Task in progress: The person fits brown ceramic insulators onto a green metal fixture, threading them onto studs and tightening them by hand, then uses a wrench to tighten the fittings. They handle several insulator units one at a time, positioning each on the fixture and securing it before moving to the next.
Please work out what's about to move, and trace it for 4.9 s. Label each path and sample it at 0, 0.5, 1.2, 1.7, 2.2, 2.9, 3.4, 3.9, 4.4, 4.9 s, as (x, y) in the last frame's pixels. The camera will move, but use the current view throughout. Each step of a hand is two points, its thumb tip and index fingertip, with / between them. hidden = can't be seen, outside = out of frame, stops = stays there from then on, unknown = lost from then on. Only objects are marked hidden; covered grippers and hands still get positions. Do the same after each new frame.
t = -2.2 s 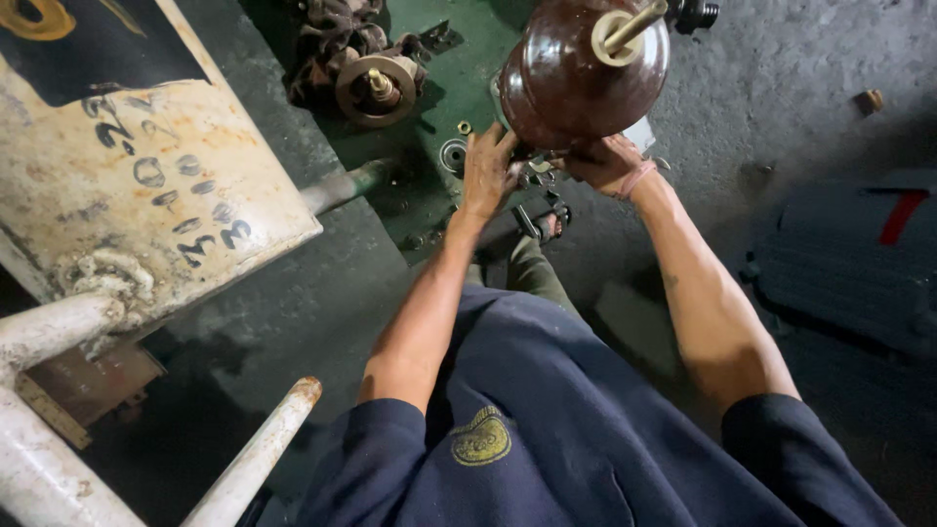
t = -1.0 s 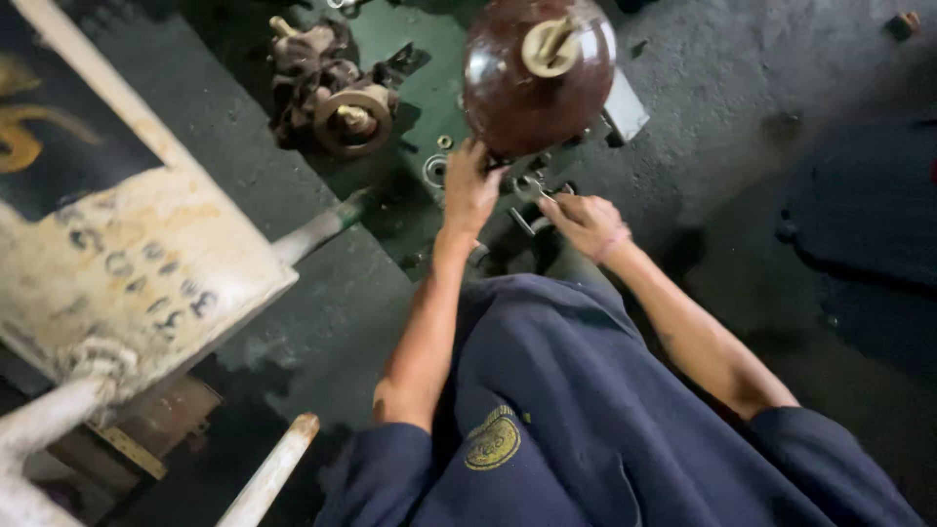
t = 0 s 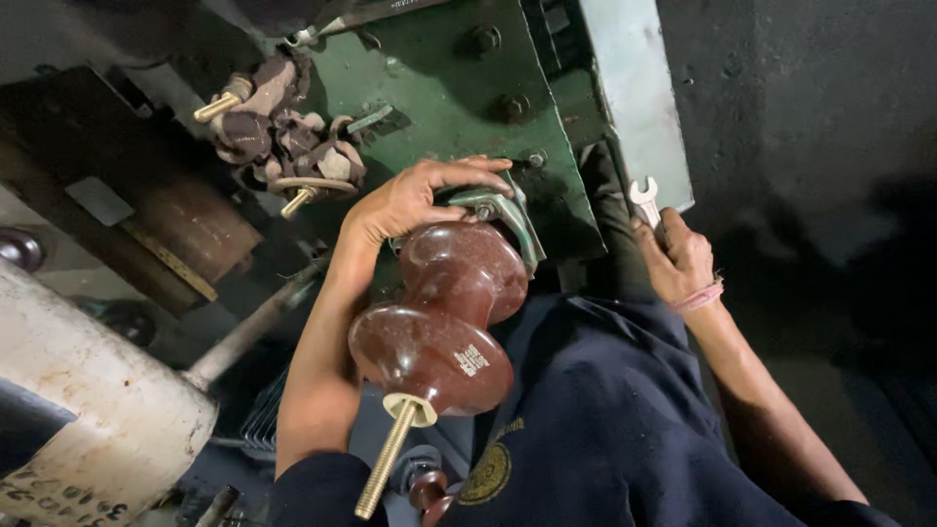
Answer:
silver open-end wrench: (662, 240) (640, 193) (616, 181) (591, 150) (571, 207) (633, 23) (638, 12) (656, 21) (605, 75) (581, 118)
left hand: (467, 226)/(503, 186) (473, 228)/(504, 188) (489, 219)/(511, 204) (484, 220)/(505, 170) (490, 202)/(511, 163) (532, 121)/(554, 82) (533, 119)/(555, 74) (536, 123)/(559, 81) (515, 154)/(532, 121) (492, 193)/(511, 147)
right hand: (636, 225)/(661, 240) (637, 217)/(637, 206) (562, 193)/(598, 194) (524, 198)/(565, 175) (519, 205)/(547, 198) (590, 77)/(588, 57) (602, 47)/(593, 18) (610, 62)/(606, 40) (586, 127)/(603, 108) (535, 169)/(558, 153)

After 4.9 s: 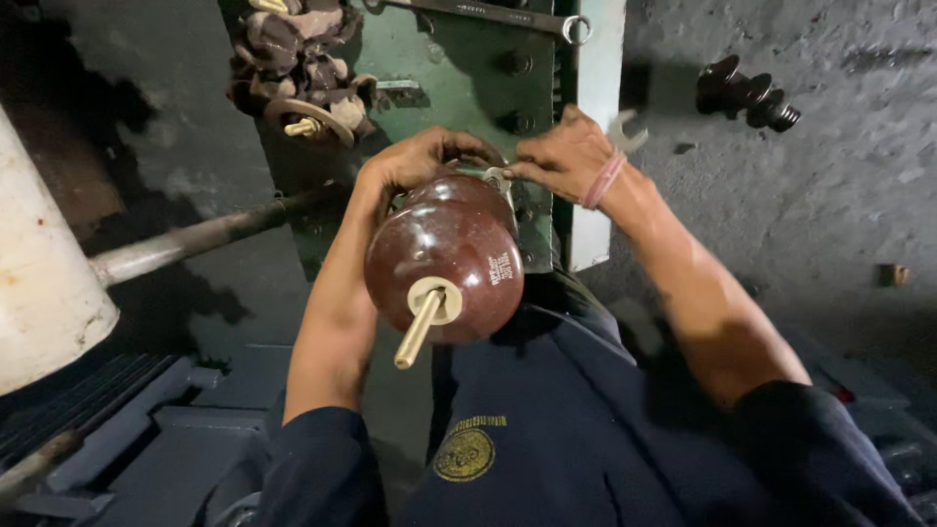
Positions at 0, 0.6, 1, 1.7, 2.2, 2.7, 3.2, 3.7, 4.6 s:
silver open-end wrench: (564, 154) (541, 220) (571, 153) (552, 172) (556, 209) (542, 226) (557, 211) (565, 183) (558, 167)
left hand: (475, 193)/(500, 161) (476, 195)/(500, 164) (476, 193)/(498, 164) (475, 192)/(498, 162) (479, 188)/(501, 163) (476, 191)/(500, 165) (477, 192)/(499, 165) (475, 191)/(495, 166) (413, 188)/(419, 165)
right hand: (518, 182)/(535, 177) (505, 188)/(521, 189) (527, 180)/(548, 174) (510, 187)/(526, 186) (516, 196)/(534, 198) (510, 202)/(526, 206) (521, 198)/(542, 204) (515, 189)/(538, 190) (507, 192)/(538, 188)

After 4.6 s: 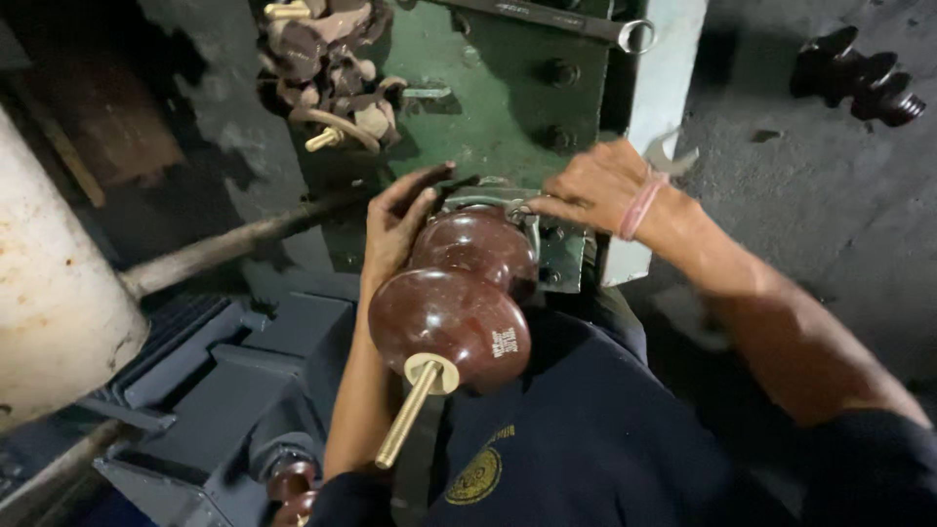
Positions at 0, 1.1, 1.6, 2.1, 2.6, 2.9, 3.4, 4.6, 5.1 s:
silver open-end wrench: (597, 184) (671, 158) (576, 106) (504, 85) (537, 136) (562, 111) (443, 95) (424, 127) (524, 75)
left hand: (438, 198)/(446, 172) (473, 227)/(460, 204) (477, 223)/(474, 193) (492, 200)/(490, 187) (466, 192)/(464, 181) (457, 178)/(459, 172) (444, 166)/(453, 163) (449, 199)/(448, 189) (453, 171)/(445, 158)
right hand: (537, 208)/(574, 203) (621, 164)/(637, 160) (533, 147)/(576, 133) (518, 161)/(518, 120) (497, 160)/(533, 133) (522, 134)/(523, 111) (447, 166)/(435, 127) (436, 176)/(424, 133) (508, 130)/(491, 105)

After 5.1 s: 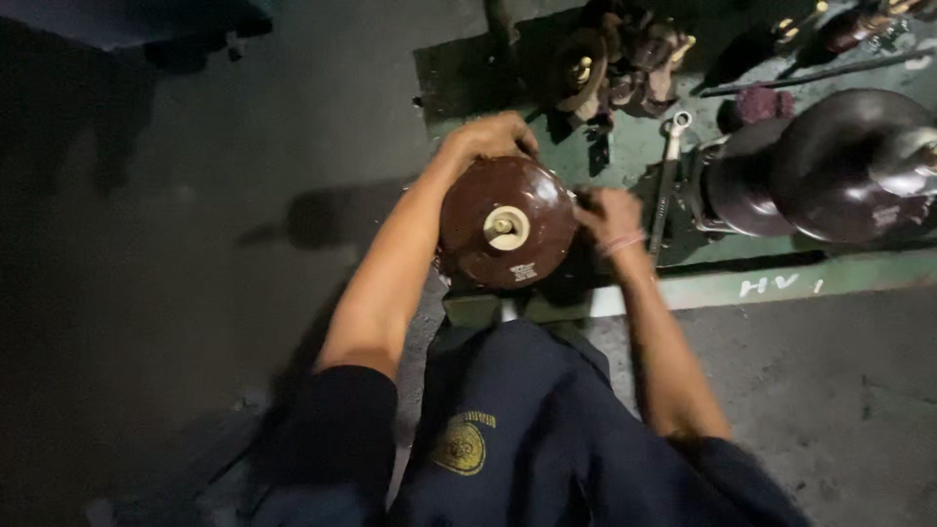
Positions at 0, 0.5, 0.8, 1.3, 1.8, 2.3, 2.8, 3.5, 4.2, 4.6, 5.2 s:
silver open-end wrench: (603, 214) (604, 153) (597, 140) (604, 164) (607, 169) (611, 168) (612, 166) (601, 164) (586, 252) (571, 298) (552, 342)
left hand: (541, 173)/(543, 161) (543, 169)/(544, 159) (537, 173)/(545, 165) (540, 174)/(549, 165) (537, 174)/(546, 164) (540, 175)/(551, 164) (542, 176)/(551, 169) (534, 174)/(544, 156) (516, 191)/(489, 185) (495, 192)/(471, 161) (450, 259)/(441, 233)
right hand: (564, 208)/(576, 189) (562, 174)/(599, 159) (550, 176)/(585, 158) (563, 168)/(581, 171) (569, 169)/(587, 177) (568, 176)/(586, 179) (572, 179)/(600, 184) (567, 180)/(566, 183) (578, 222)/(569, 230) (561, 272)/(561, 293) (551, 316)/(542, 331)

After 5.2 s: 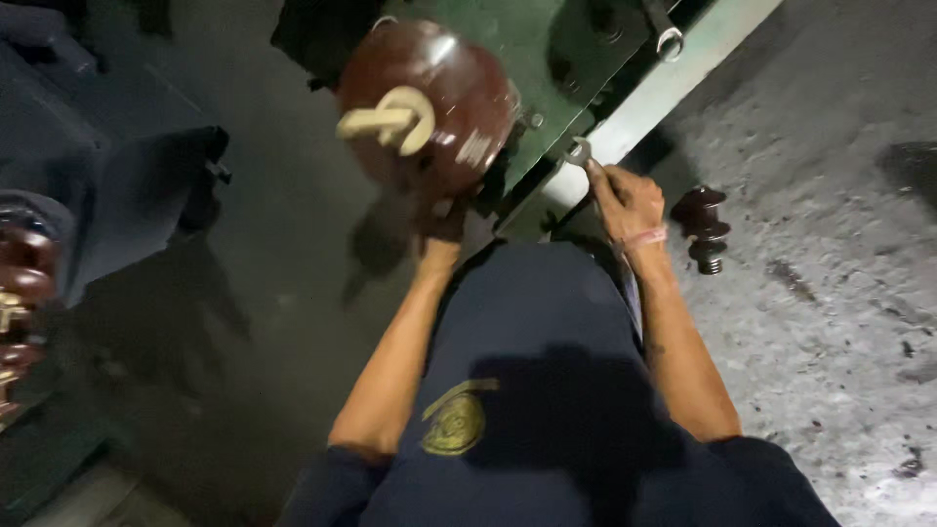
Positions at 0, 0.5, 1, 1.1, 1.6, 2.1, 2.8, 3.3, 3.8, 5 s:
silver open-end wrench: (612, 190) (585, 207) (507, 204) (502, 208) (524, 204) (554, 222) (530, 217) (547, 202) (555, 180) (506, 216)
left hand: (464, 195)/(438, 179) (482, 136)/(475, 138) (478, 130)/(484, 115) (482, 135)/(486, 117) (494, 136)/(492, 121) (516, 133)/(514, 118) (510, 139)/(512, 142) (499, 145)/(500, 134) stops
right hand: (590, 167)/(596, 188) (556, 189)/(565, 200) (487, 163)/(490, 161) (488, 174)/(488, 173) (506, 174)/(509, 162) (523, 201)/(526, 196) (517, 179)/(530, 163) (518, 173)/(525, 166) (514, 163)/(522, 164) (498, 181)/(505, 163)

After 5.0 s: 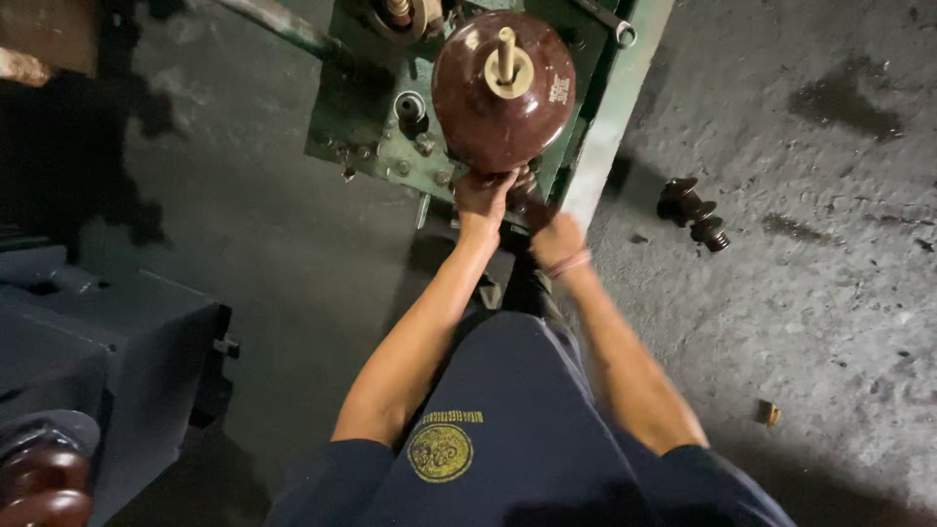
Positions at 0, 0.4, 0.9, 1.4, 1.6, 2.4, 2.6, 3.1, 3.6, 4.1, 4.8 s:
silver open-end wrench: (546, 228) (574, 166) (576, 189) (582, 172) (533, 225) (573, 179) (556, 217) (587, 170) (505, 244) (579, 164) (555, 199)
right hand: (529, 198)/(525, 185) (549, 167)/(550, 169) (541, 176)/(547, 175) (540, 169)/(539, 162) (527, 176)/(526, 169) (535, 173)/(537, 165) (527, 195)/(532, 191) (544, 152)/(548, 155) (498, 204)/(499, 187) (533, 166)/(535, 164) (517, 175)/(521, 171)

